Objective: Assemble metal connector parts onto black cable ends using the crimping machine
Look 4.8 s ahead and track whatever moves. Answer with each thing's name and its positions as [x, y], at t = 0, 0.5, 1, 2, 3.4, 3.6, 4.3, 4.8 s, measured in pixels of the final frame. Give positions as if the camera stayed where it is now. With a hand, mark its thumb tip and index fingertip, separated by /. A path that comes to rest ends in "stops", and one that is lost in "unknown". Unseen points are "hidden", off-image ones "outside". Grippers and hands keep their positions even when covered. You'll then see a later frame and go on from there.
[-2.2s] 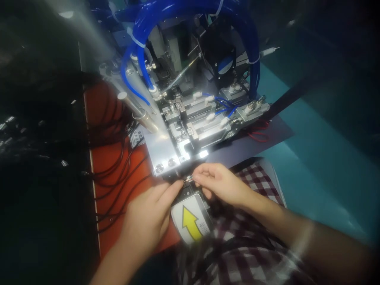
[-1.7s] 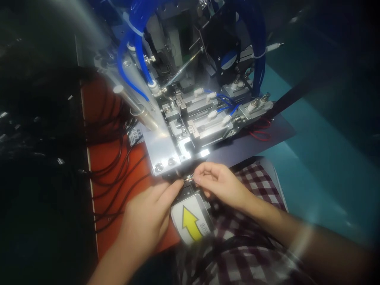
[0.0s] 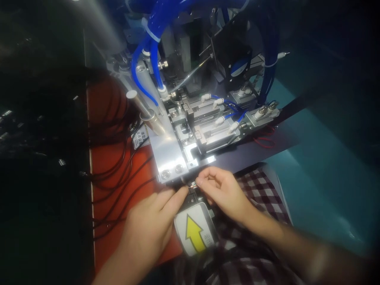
black cable with metal end: [115, 221] [115, 221] [118, 221] [118, 217] [106, 229] stops
left hand: [167, 204]/[184, 190] [169, 206]/[190, 187] [166, 206]/[190, 186] [169, 203]/[181, 191] [161, 207]/[178, 196] [165, 206]/[186, 190] stops

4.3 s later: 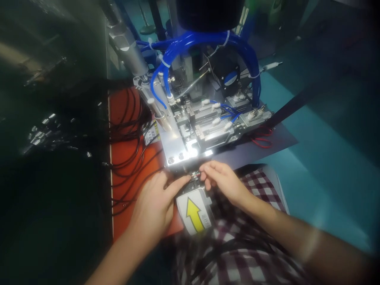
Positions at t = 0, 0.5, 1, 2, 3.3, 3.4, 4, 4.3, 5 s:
black cable with metal end: [125, 201] [125, 201] [128, 199] [124, 200] [125, 198] [124, 198] [116, 206] [112, 207] [115, 205]
left hand: [172, 189]/[189, 178] [172, 190]/[188, 178] [173, 190]/[189, 177] [166, 192]/[175, 186] [162, 193]/[172, 187] [162, 193]/[172, 187] [156, 194]/[169, 188] [155, 194]/[167, 191] [156, 193]/[166, 190]
right hand: [201, 166]/[201, 174] [199, 170]/[202, 177] [201, 172]/[201, 177] [202, 168]/[204, 177] [197, 171]/[200, 177] [202, 169]/[203, 175] [194, 185]/[197, 184] [189, 191]/[191, 187] [198, 168]/[205, 181]

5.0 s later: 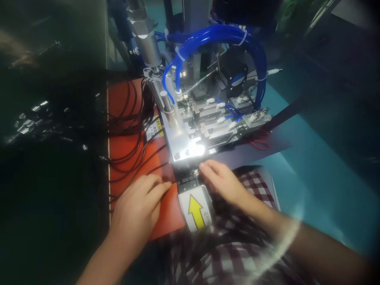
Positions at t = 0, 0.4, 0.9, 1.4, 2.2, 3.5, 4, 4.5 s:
black cable with metal end: [116, 200] [116, 197] [118, 195] [115, 196] [125, 196] [121, 192] [113, 198] [124, 199]
left hand: [159, 188]/[168, 187] [159, 189]/[169, 187] [160, 189]/[169, 185] [150, 196]/[163, 187] [150, 208]/[163, 186] [149, 201]/[159, 180] [151, 195]/[159, 174] [154, 193]/[161, 173]
right hand: [201, 165]/[208, 179] [208, 166]/[218, 179] [221, 181]/[228, 193] [222, 195]/[229, 206] [218, 213]/[225, 223] [224, 188]/[222, 189] [223, 242]/[228, 246] [194, 283]/[188, 280]

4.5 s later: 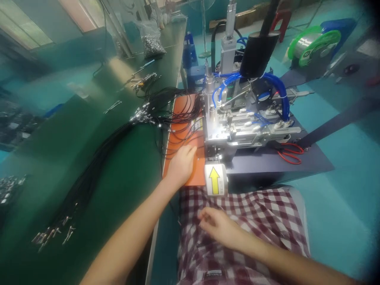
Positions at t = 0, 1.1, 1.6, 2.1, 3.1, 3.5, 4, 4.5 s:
black cable with metal end: [166, 160] [178, 165] [178, 161] [180, 161] [177, 162] [179, 160] [180, 162] [182, 159]
left hand: [191, 157]/[197, 148] [217, 189]/[220, 200] [219, 182]/[221, 185] [221, 180]/[220, 184] [216, 177]/[214, 179] [216, 179]/[214, 184] [215, 177]/[216, 177] [215, 175]/[214, 175]
right hand: [202, 225]/[199, 222] [221, 188]/[219, 179] [224, 182]/[223, 183] [225, 177]/[224, 183] [219, 178]/[219, 180] [218, 185]/[219, 188] [222, 181]/[223, 187] [215, 175]/[220, 183]

